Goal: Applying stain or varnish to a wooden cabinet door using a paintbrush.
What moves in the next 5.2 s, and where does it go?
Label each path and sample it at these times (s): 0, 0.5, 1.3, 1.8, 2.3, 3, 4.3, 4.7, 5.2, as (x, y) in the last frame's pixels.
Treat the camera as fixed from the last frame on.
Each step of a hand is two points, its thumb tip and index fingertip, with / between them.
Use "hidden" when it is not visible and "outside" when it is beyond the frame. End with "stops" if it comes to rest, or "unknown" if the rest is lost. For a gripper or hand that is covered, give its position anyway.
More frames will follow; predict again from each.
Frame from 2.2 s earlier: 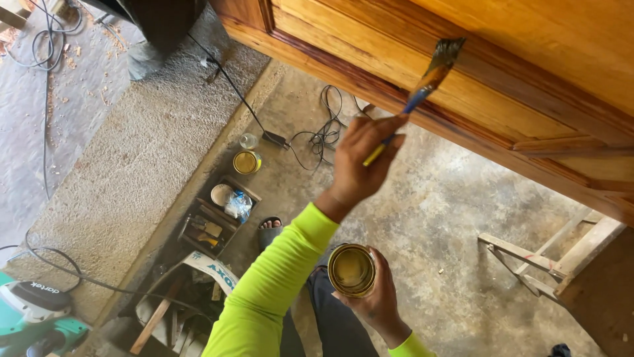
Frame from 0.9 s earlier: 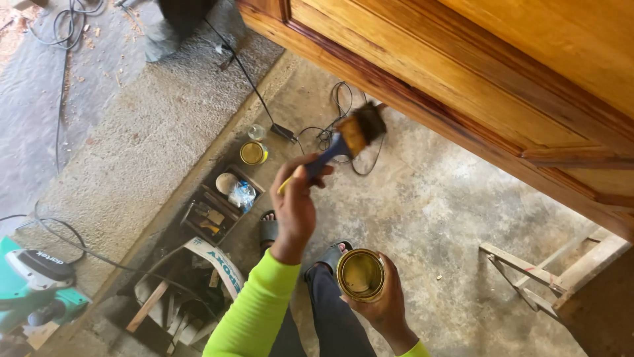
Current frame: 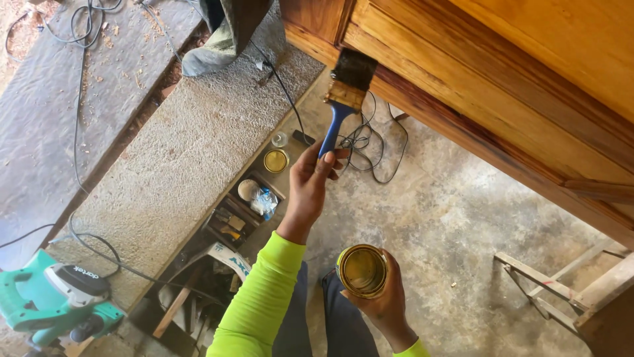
blue-handled paintbrush: (339, 112) (341, 64) (396, 80) (520, 157) (558, 202) (362, 68) (474, 209) (322, 272) outside
open varnish can: (363, 271) (352, 264) (363, 271) (416, 306) (458, 335) (412, 311) (375, 306) (374, 354) outside
left hand: (329, 154)/(333, 137) (339, 109)/(334, 91) (388, 124)/(379, 104) (503, 195)/(501, 174) (519, 222)/(528, 205) (356, 117)/(348, 99) (447, 237)/(447, 211) (268, 256)/(291, 256) outside
right hand: (345, 290)/(385, 250) (335, 282)/(376, 244) (346, 290)/(387, 252) (394, 321)/(441, 292) (437, 348)/(486, 327) (393, 327)/(439, 296) (349, 318)/(402, 287) outside/(411, 342) outside

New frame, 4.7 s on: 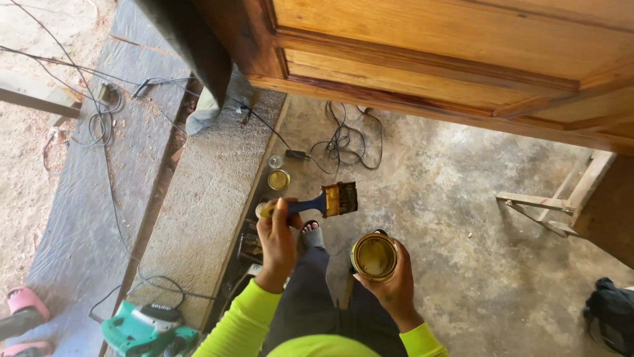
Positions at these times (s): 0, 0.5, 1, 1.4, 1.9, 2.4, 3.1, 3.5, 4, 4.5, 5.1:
blue-handled paintbrush: (316, 203) (335, 251) (454, 314) (462, 330) (271, 186) (262, 85) (248, 43) (238, 50) (234, 21) (237, 20) (252, 47)
open varnish can: (374, 257) (397, 296) (497, 331) (497, 337) (424, 302) (398, 273) (381, 228) stops
left hand: (280, 202)/(295, 201) (291, 237)/(304, 242) (409, 297)/(417, 292) (414, 328)/(421, 313) (259, 210)/(258, 189) (249, 99)/(253, 88) (238, 58)/(241, 49) (232, 68)/(229, 55) (232, 45)/(226, 25) (232, 62)/(226, 44) (246, 75)/(245, 63)
right hand: (357, 273)/(395, 239) (376, 316)/(425, 277) (464, 354)/(523, 302) outside/(525, 308) (405, 328)/(454, 277) (379, 296)/(435, 254) (361, 250)/(417, 207) (362, 247)/(418, 204) (363, 246)/(421, 205) (360, 245)/(417, 203) (360, 250)/(417, 207)

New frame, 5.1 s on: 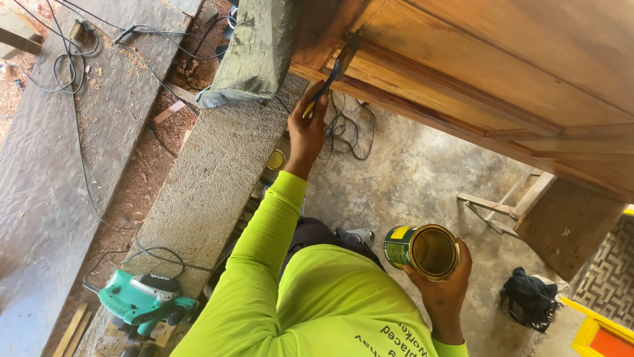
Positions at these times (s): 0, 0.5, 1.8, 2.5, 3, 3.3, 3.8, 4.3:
blue-handled paintbrush: (335, 71) (340, 52) (346, 73) (334, 70) (330, 55) (346, 39) stops
open varnish can: (425, 250) (423, 252) (416, 250) (412, 250) (413, 251) (413, 252) (412, 252) (414, 258)
left hand: (325, 97)/(321, 83) (328, 85)/(322, 64) (340, 96)/(335, 84) (325, 90)/(323, 79) (325, 79)/(318, 65) (337, 64)/(331, 45) (343, 74)/(337, 55) (339, 75)/(334, 54)
right hand: (407, 266)/(456, 238) (405, 268)/(455, 241) (399, 264)/(447, 237) (395, 265)/(443, 237) (395, 267)/(444, 240) (395, 268)/(442, 240) (395, 267)/(443, 241) (396, 273)/(445, 246)

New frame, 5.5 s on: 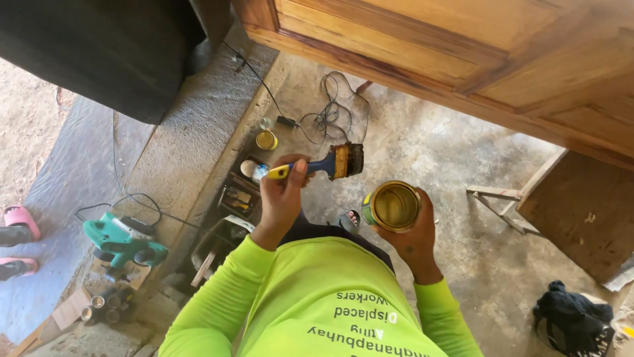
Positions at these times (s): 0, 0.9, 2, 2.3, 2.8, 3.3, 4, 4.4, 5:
blue-handled paintbrush: (323, 165) (485, 241) (476, 238) (483, 236) (423, 207) (393, 171) (417, 158) (424, 128) (443, 80)
open varnish can: (392, 206) (466, 240) (472, 246) (467, 239) (455, 216) (435, 185) (460, 154) (460, 142) (449, 152)
left hand: (303, 165)/(308, 160) (486, 250)/(480, 238) (487, 243)/(476, 235) (487, 240)/(479, 231) (403, 193)/(404, 191) (364, 153)/(370, 156) (389, 152)/(395, 152) (395, 129)/(406, 127) (420, 94)/(429, 88)
right hand: (374, 225)/(416, 189) (432, 252)/(500, 226) (436, 254)/(502, 229) (434, 251)/(500, 222) (423, 233)/(485, 199) (404, 204)/(465, 167) (438, 177)/(483, 134) (443, 158)/(479, 124) (434, 167)/(471, 140)

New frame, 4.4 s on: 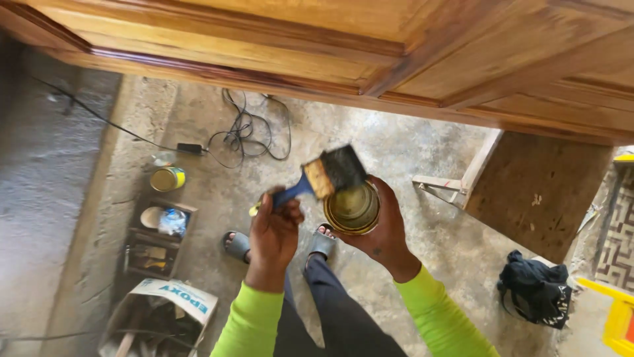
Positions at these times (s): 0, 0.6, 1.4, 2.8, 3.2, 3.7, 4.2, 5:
blue-handled paintbrush: (306, 184) (331, 95) (336, 94) (331, 85) (316, 106) (329, 98) (333, 84) (328, 94)
open varnish can: (352, 206) (352, 200) (357, 211) (351, 215) (350, 215) (350, 217) (344, 214) (340, 221)
left hand: (265, 196)/(281, 188) (305, 118)/(316, 107) (304, 110)/(316, 103) (299, 99)/(309, 92) (293, 118)/(299, 112) (312, 107)/(316, 101) (305, 100)/(314, 91) (324, 124)/(320, 109)
right hand: (333, 232)/(373, 177) (337, 224)/(375, 181) (342, 233)/(380, 193) (336, 237)/(372, 196) (335, 238)/(372, 196) (335, 241)/(371, 197) (330, 236)/(363, 194) (323, 242)/(360, 204)

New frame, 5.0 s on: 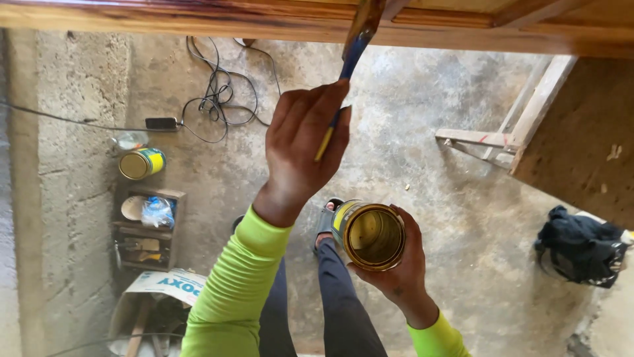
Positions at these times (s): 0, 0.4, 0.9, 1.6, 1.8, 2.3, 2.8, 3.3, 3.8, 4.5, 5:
blue-handled paintbrush: (354, 50) (387, 41) (381, 1) outside (344, 0) (385, 3) (396, 30) (380, 45) (353, 33) (346, 41) (342, 39)
open varnish can: (371, 235) (370, 234) (358, 227) (352, 232) (350, 236) (351, 237) (351, 242) stops
left hand: (348, 105)/(342, 81) (367, 118)/(397, 94) (361, 66)/(368, 54) (303, 36)/(297, 22) (352, 63)/(352, 52) (369, 72)/(366, 49) (389, 85)/(387, 70) (376, 94)/(374, 78) (347, 80)/(343, 64) (344, 85)/(340, 69) (340, 81)/(341, 67)
right hand: (349, 265)/(397, 208) (347, 264)/(402, 214) (340, 254)/(386, 205) (336, 260)/(379, 208) (333, 261)/(376, 210) (334, 264)/(376, 212) (335, 268)/(374, 216) (337, 271)/(375, 216) stops

